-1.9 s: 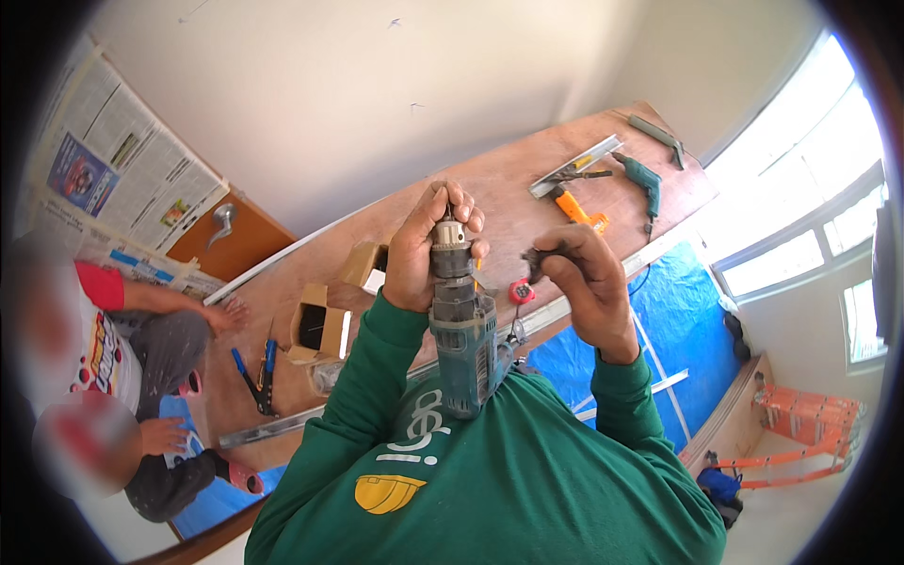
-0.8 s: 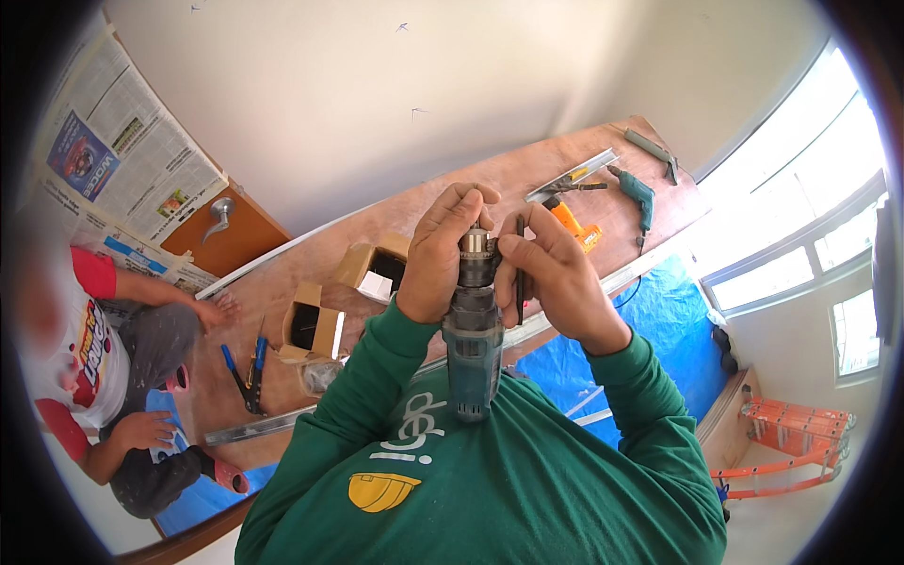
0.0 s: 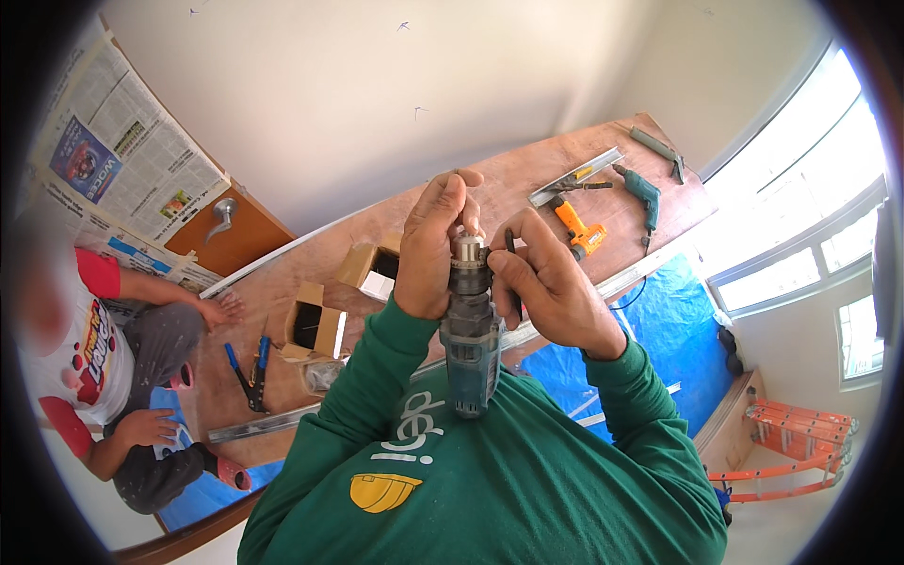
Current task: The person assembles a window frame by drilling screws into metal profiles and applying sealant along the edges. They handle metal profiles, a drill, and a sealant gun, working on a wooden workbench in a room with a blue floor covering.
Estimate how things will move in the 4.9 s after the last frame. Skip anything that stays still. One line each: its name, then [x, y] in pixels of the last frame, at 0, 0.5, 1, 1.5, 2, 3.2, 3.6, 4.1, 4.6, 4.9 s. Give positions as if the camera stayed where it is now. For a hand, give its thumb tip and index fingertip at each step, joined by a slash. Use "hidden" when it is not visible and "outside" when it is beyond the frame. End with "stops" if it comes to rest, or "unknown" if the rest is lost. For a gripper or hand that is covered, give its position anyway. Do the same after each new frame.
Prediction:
blue-grey corded hammer drill: [472, 342] [468, 341] [461, 334] [460, 329] [464, 329] [461, 329] [459, 330] stops
thin metal drill bit: hidden [461, 227] [447, 223] [432, 217] [434, 215] [424, 218] [419, 216] [414, 216] [409, 216] [403, 214]
left hand: [448, 178]/[474, 178] [458, 182]/[483, 182] [450, 178]/[472, 185] [426, 185]/[448, 198] [430, 191]/[434, 212] [416, 206]/[423, 213] [414, 205]/[419, 213] [410, 206]/[413, 216] [403, 205]/[410, 216] [394, 203]/[402, 214]
right hand: [498, 257]/[503, 261] [502, 240]/[492, 233] [461, 264]/[455, 281] [450, 273]/[439, 273] [459, 271]/[439, 266] [439, 269]/[431, 233] [438, 269]/[426, 235] [433, 270]/[423, 236] [427, 275]/[418, 235] [416, 273]/[411, 230]

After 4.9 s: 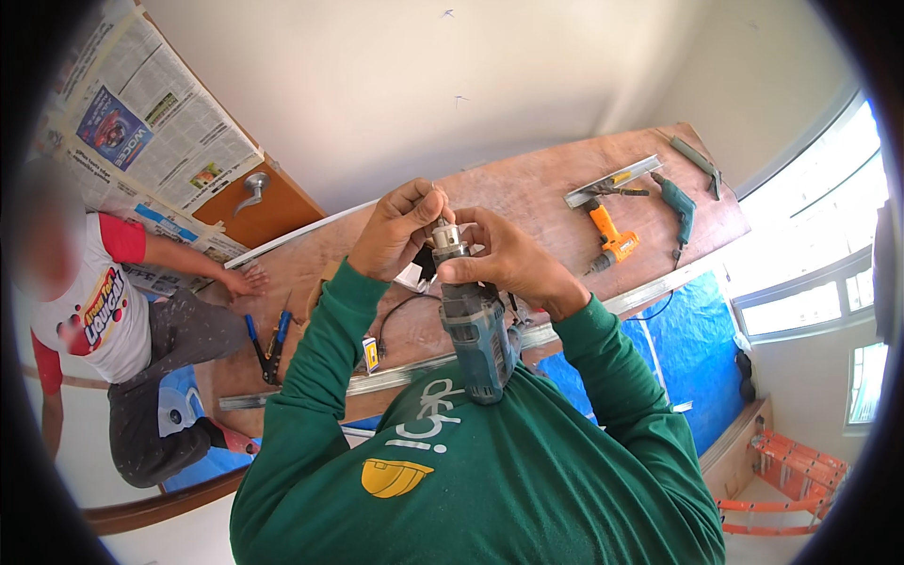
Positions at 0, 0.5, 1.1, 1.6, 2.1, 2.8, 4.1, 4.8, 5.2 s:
blue-grey corded hammer drill: [476, 326] [469, 326] [467, 323] [467, 324] [473, 304] [464, 324] [458, 313] stops
thin metal drill bit: [436, 205] [428, 210] [422, 205] [420, 207] [455, 190] hidden hidden hidden hidden
left hand: [428, 193]/[436, 205] [419, 192]/[428, 208] [414, 194]/[424, 207] [411, 196]/[423, 210] [464, 297]/[458, 268] [457, 304]/[458, 305] [472, 330]/[471, 302] [502, 340]/[511, 316] [544, 333]/[546, 336]
right hand: [445, 266]/[444, 222] [448, 261]/[440, 223] [440, 261]/[439, 223] [439, 262]/[434, 226] [443, 242]/[460, 227] [522, 302]/[531, 302] [531, 398]/[531, 392] [569, 418]/[570, 410] [629, 415]/[630, 401]

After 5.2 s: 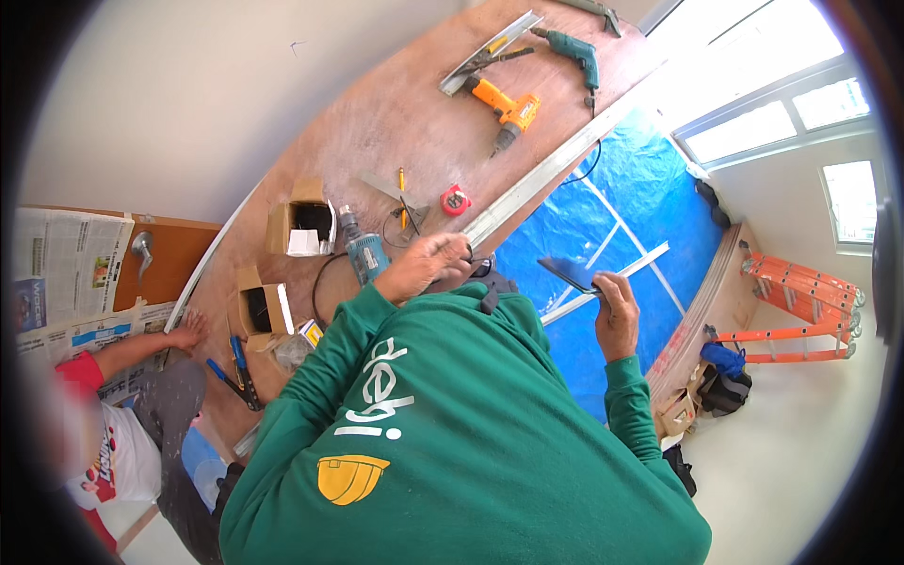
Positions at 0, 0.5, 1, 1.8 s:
black smartphone: [568, 274] [426, 201] [373, 202] [389, 228]
left hand: [461, 242]/[469, 241] [392, 190]/[425, 181] [334, 210]/[353, 185] [359, 218]/[386, 206]
right hand: [598, 294]/[593, 279] [469, 240]/[463, 197] [418, 216]/[410, 194] [421, 229]/[408, 204]

